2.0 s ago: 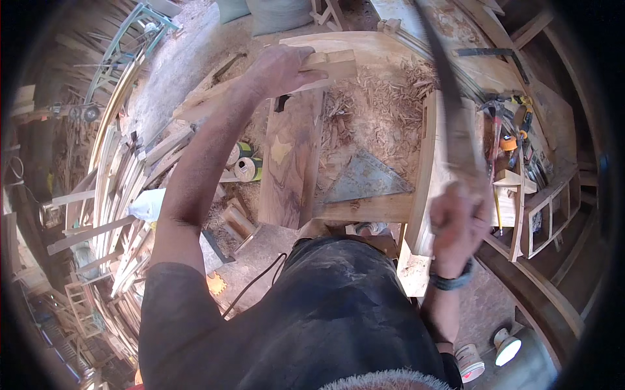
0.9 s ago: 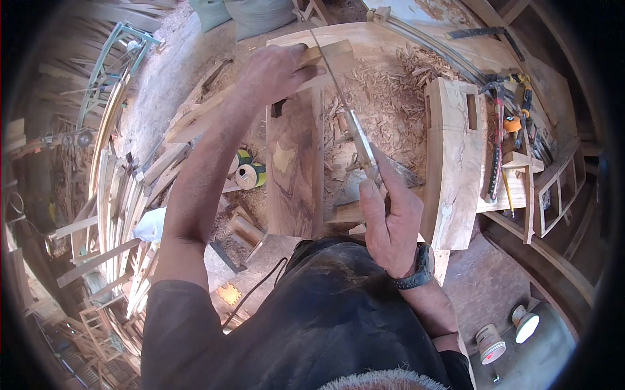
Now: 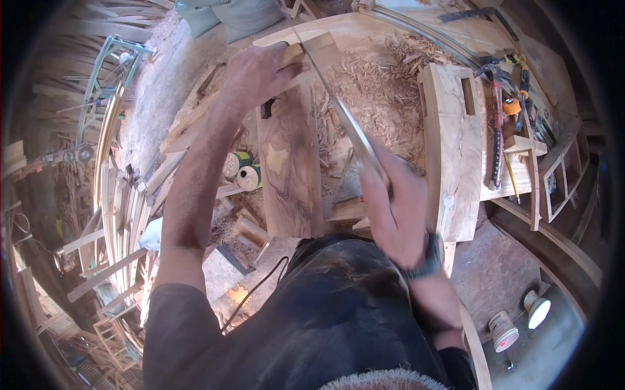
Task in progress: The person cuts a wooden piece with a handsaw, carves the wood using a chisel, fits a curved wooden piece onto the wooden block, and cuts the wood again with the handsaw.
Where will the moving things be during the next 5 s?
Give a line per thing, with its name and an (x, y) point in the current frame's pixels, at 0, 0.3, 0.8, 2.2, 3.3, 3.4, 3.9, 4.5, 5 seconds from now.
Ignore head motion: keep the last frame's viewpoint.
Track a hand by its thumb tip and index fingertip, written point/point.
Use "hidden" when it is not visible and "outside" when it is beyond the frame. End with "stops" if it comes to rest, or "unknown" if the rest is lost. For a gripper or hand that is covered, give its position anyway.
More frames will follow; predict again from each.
handsaw with wooden handle: (334, 99) (337, 105) (350, 108) (348, 80) (332, 92) (316, 52) (311, 48) (319, 62) (315, 30)
left hand: (301, 67)/(280, 57) (303, 65)/(279, 55) (302, 64)/(278, 49) (304, 64)/(277, 52) (296, 63)/(278, 53) (300, 63)/(282, 52) (297, 59)/(278, 50) (298, 55)/(274, 47) (293, 58)/(277, 44)
right hand: (367, 168)/(369, 134) (376, 190)/(378, 154) (395, 189)/(395, 152) (390, 144)/(386, 114) (377, 168)/(373, 139) (349, 110)/(346, 90) (351, 115)/(349, 88) (356, 126)/(355, 100) (352, 85)/(354, 59)

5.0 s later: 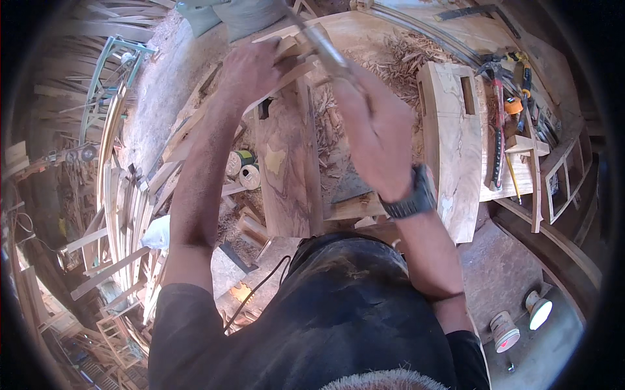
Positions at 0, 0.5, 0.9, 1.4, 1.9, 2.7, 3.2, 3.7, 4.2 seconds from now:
handsaw with wooden handle: (307, 31) (328, 65) (330, 74) (336, 89) (306, 48) (440, 84) (457, 104) (547, 103) (542, 79)
light wooden plank with tenon ends: (236, 88) (237, 89) (238, 89) (240, 89) (239, 88) (243, 95) (276, 117) (298, 123) (294, 143)
left hand: (290, 59)/(274, 45) (298, 58)/(272, 50) (299, 62)/(273, 52) (298, 59)/(275, 51) (301, 55)/(273, 49) (299, 49)/(290, 43) (331, 91)/(321, 74) (344, 112)/(333, 90) (352, 142)/(332, 124)
right hand: (344, 86)/(347, 60) (369, 125)/(368, 94) (375, 129)/(367, 102) (366, 134)/(360, 105) (341, 95)/(340, 71) (443, 172)/(450, 139) (466, 177)/(482, 142) (532, 129)/(546, 118) (529, 84)/(533, 80)

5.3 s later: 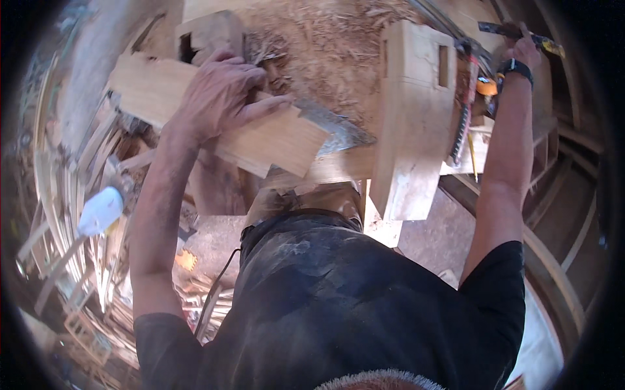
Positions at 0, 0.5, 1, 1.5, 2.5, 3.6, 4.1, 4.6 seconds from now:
light wooden plank with tenon ends: (215, 109) (247, 89) (284, 34) (294, 30) (305, 29) stops
chisel with worn yellow handle: (522, 36) (530, 107) (490, 127) (430, 94) (395, 39) (396, 31) (393, 37) (380, 16)
left hand: (287, 101)/(253, 86) (328, 106)/(294, 84) (332, 67)/(313, 41) (332, 47)/(327, 30) outside outside outside outside
right hand: (515, 42)/(514, 28) (548, 96)/(535, 78) (503, 112)/(499, 94) (445, 64)/(436, 79) (390, 13)/(402, 32) (385, 14)/(393, 18) (374, 22)/(401, 13) (361, 2)/(364, 0)

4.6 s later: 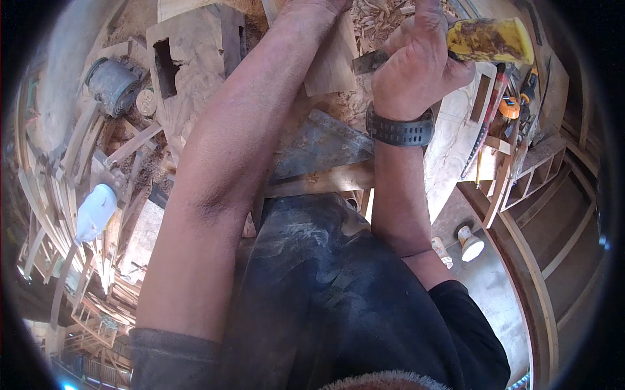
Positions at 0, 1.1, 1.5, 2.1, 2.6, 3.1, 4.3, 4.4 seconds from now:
chisel with worn yellow handle: (439, 47) (414, 48) (417, 52) (393, 33) (473, 80) (452, 59) (448, 86) (447, 86)
right hand: (411, 10)/(414, 8) outside outside (361, 3)/(367, 9) (476, 41)/(469, 42) (448, 7)/(448, 10) (430, 47)/(438, 60) (424, 45)/(434, 58)

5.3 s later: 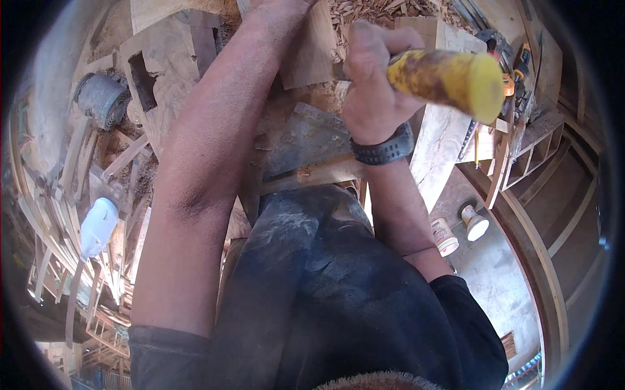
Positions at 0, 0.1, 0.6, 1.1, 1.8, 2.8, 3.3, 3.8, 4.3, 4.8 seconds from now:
light wooden plank with tenon ends: (291, 14) (290, 13) (288, 10) (283, 4) (284, 5) outside outside outside stops
chisel with worn yellow handle: (402, 73) (409, 71) (406, 92) (415, 82) (471, 122) (439, 82) (440, 106) (406, 65) (391, 61) (371, 49)
right hand: (357, 27)/(373, 34) (359, 30)/(372, 33) (322, 31)/(335, 25) (324, 33)/(333, 37) (420, 44)/(426, 64) (356, 25)/(364, 28) (391, 41)/(392, 54) (336, 24)/(341, 36) (325, 10)/(328, 27) (310, 17)/(316, 21)

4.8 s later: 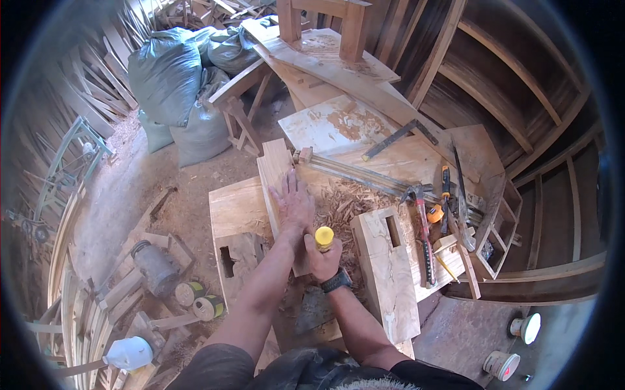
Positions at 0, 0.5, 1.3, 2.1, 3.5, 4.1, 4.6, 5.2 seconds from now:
light wooden plank with tenon ends: (287, 203) (291, 203) (291, 201) (283, 206) (251, 231) (181, 241) (191, 236) (184, 237)
chisel with worn yellow handle: (321, 244) (364, 240) (333, 237) (437, 189) (399, 218) stops
left hand: (309, 194)/(301, 180) (312, 188)/(303, 174) (312, 190)/(301, 175) (305, 196)/(272, 173) (219, 195)/(205, 179) (144, 225)/(150, 214) (118, 179)/(143, 160) (131, 183)/(157, 164)
right hand: (304, 236)/(308, 238) (348, 229)/(351, 229) (318, 230)/(319, 234) (427, 196)/(439, 182) (280, 277)/(273, 248) (220, 259)/(217, 238) (223, 272)/(227, 247) (238, 237)/(231, 220)

